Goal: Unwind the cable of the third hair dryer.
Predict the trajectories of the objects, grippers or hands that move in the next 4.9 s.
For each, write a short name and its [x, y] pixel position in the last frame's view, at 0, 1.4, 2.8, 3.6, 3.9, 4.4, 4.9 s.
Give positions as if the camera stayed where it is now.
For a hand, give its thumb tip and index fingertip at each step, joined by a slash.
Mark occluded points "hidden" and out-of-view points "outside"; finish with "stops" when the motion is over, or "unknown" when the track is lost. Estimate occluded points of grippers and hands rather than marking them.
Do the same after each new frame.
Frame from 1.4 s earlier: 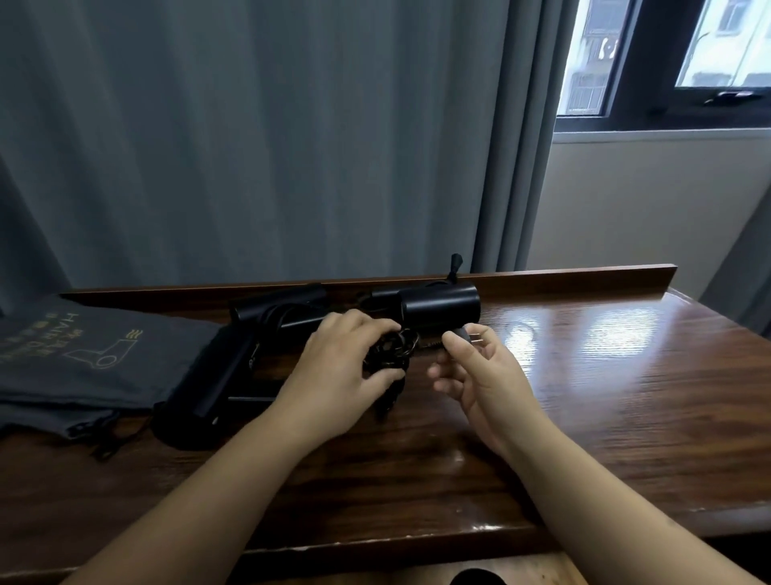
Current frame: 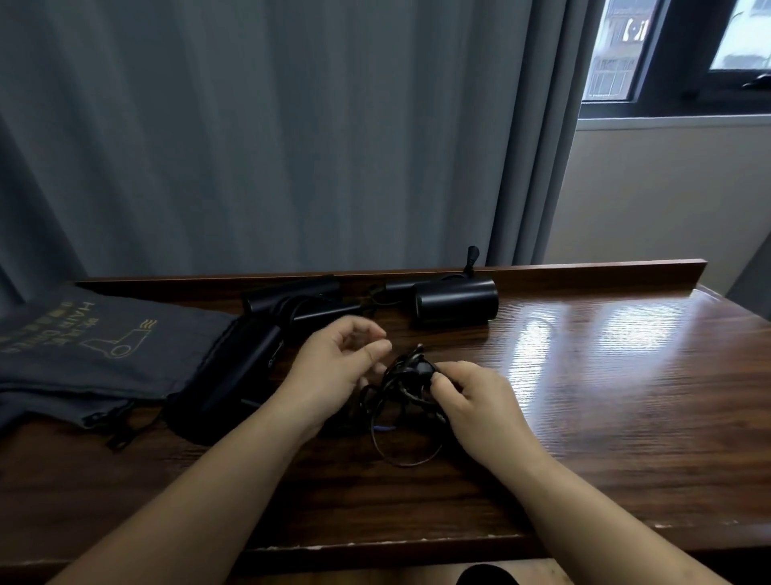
black hair dryer power cord: [405, 392] [422, 394] [399, 387] [404, 371] [426, 381] [420, 385] [406, 382]
left hand: [389, 343]/[390, 336] [407, 372]/[409, 370] [393, 358]/[404, 350] [365, 345]/[385, 332] [424, 391]/[438, 350] [413, 374]/[418, 364] [395, 359]/[412, 344]
right hand: [434, 374]/[421, 388] [440, 369]/[430, 370] [407, 386]/[406, 381] [485, 331]/[478, 330] [476, 329]/[472, 330] [456, 340]/[454, 345] [436, 354]/[429, 355]

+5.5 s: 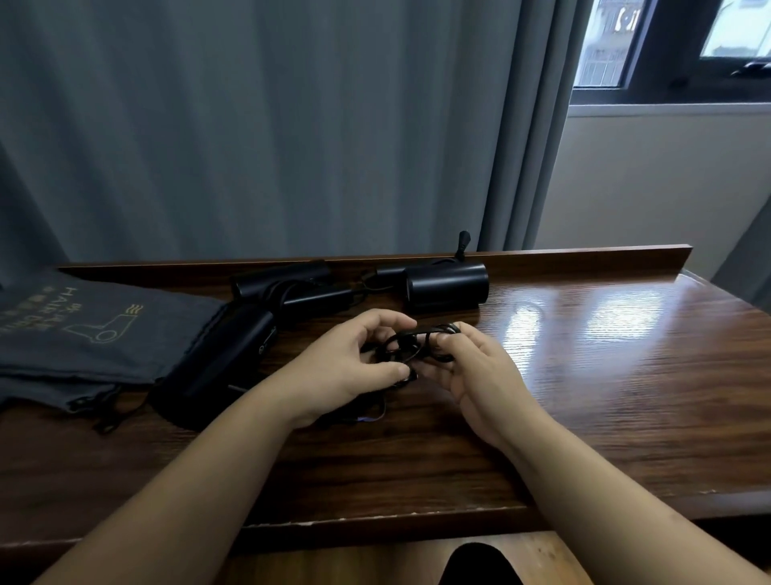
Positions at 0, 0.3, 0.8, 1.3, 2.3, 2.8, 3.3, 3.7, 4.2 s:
black hair dryer power cord: [407, 350] [408, 352] [411, 381] [394, 366] [404, 355] [414, 375] [402, 380] [406, 380] [400, 370]
left hand: [412, 369]/[419, 323] [413, 368]/[421, 324] [412, 404]/[444, 335] [398, 384]/[415, 325] [389, 358]/[402, 348] [405, 353]/[396, 342] [391, 336]/[404, 340] [393, 337]/[404, 333] [393, 318]/[389, 345]
right hand: [431, 337]/[419, 338] [426, 358]/[412, 338] [427, 347]/[408, 327] [455, 321]/[453, 311] [485, 302]/[486, 291] [432, 335]/[424, 312] [411, 349]/[414, 316] [439, 344]/[412, 336] [424, 337]/[432, 324]

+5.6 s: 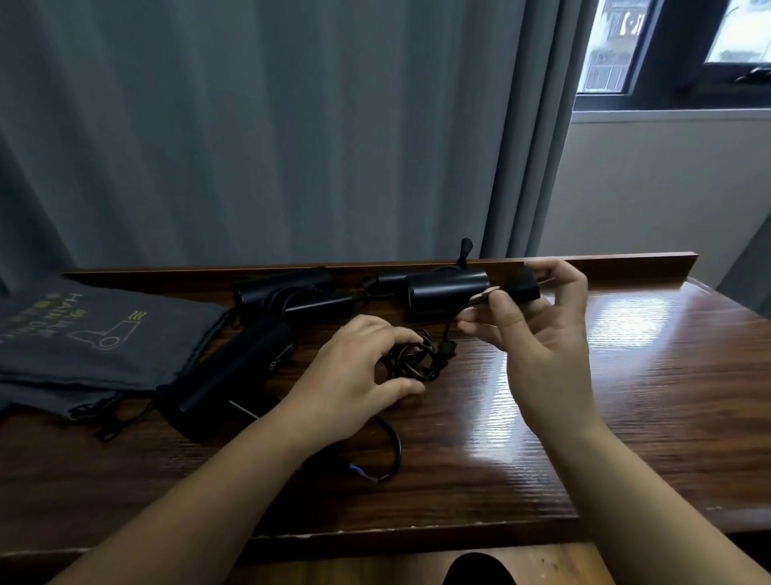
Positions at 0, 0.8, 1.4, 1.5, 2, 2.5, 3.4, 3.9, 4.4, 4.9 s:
black hair dryer power cord: [417, 359] [397, 363] [394, 376] [394, 378] [395, 380] [377, 390] [381, 356] [457, 354] [475, 341] [433, 364]
left hand: [424, 383]/[427, 334] [389, 330]/[397, 317] [405, 334]/[415, 351] [405, 334]/[413, 345] [411, 330]/[415, 341] [405, 338]/[407, 347] [338, 285]/[358, 272] [302, 288]/[320, 275] [393, 308]/[377, 303] [411, 386]/[395, 349]
right hand: [496, 294]/[521, 265] [439, 344]/[441, 327] [397, 361]/[425, 306] [402, 354]/[441, 296] [425, 340]/[414, 305] [422, 362]/[418, 364] [395, 377]/[385, 322] [471, 321]/[471, 322] [492, 335]/[488, 325] [466, 373]/[435, 322]

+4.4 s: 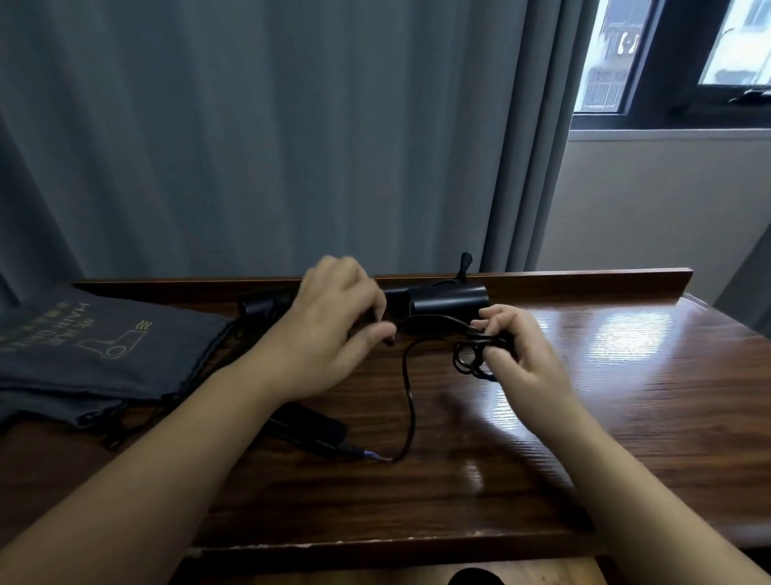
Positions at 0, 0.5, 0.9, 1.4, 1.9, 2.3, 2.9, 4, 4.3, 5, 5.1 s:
black hair dryer power cord: [472, 355] [432, 377] [421, 395] [417, 412] [409, 407] [387, 429] [397, 412] [351, 393] [348, 392] [369, 405] [378, 417]
left hand: [394, 322]/[378, 317] [411, 398]/[396, 362] [422, 394]/[420, 373] [394, 402]/[408, 391] [421, 412]/[395, 401] [369, 411]/[381, 401] [387, 390]/[395, 349] [352, 345]/[346, 330] [343, 340]/[330, 316] [371, 349]/[359, 308] [389, 359]/[380, 316]
right hand: [490, 349]/[486, 339] [464, 386]/[434, 336] [440, 388]/[421, 355] [433, 372]/[407, 351] [430, 365]/[423, 366] [423, 380]/[428, 367] [418, 358]/[421, 359] [465, 304]/[454, 307] [440, 323]/[439, 324] [419, 335]/[407, 330] [404, 344]/[397, 338]

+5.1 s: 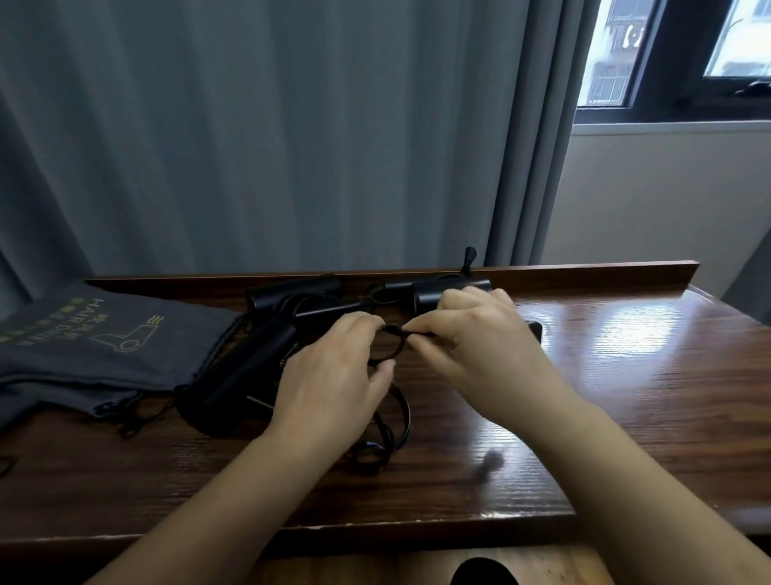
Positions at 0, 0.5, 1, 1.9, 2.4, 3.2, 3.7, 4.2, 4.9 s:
black hair dryer power cord: [385, 404] [381, 399] [356, 387] [399, 413] [378, 382] [391, 377] [423, 366] [380, 368] [385, 369]
left hand: [395, 349]/[387, 307] [386, 341]/[375, 311] [341, 331]/[332, 308] [411, 368]/[411, 326] [358, 325]/[368, 312] [360, 340]/[368, 314] [425, 421]/[444, 342] [370, 333]/[374, 335] [418, 391]/[395, 313]
right hand: [410, 333]/[403, 328] [403, 365]/[409, 342] [430, 392]/[427, 375] [390, 359]/[411, 320] [459, 348]/[444, 341] [411, 363]/[393, 351] [408, 343]/[395, 349] [419, 350]/[400, 348] [418, 346]/[401, 365]

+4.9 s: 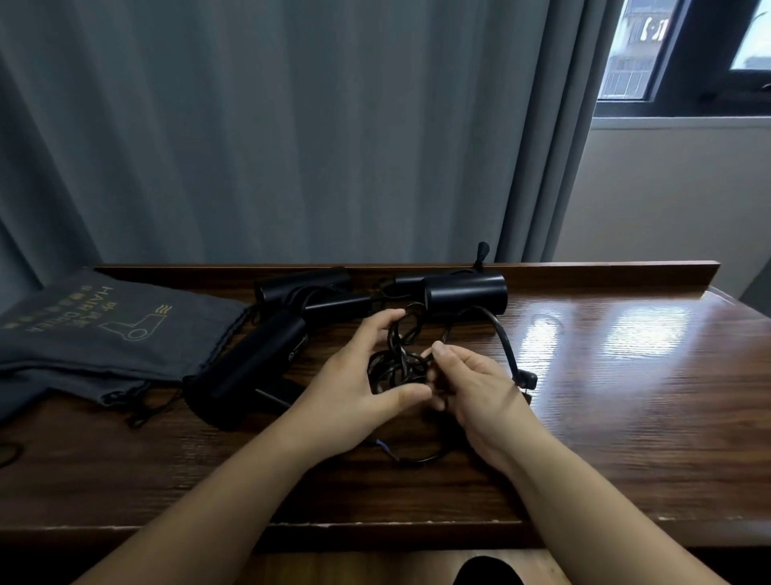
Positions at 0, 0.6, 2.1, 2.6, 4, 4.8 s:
black hair dryer power cord: [398, 365] [404, 363] [401, 383] [408, 381] [408, 378] [409, 356]
left hand: [432, 389]/[409, 308] [361, 327]/[383, 330] [348, 343]/[369, 275] [405, 356]/[403, 346] [298, 303]/[316, 309] [367, 342]/[362, 290]
right hand: [431, 342]/[414, 362] [450, 339]/[442, 353] [444, 362]/[430, 346] [442, 359]/[431, 342] [456, 352]/[442, 348] [406, 400]/[402, 421]

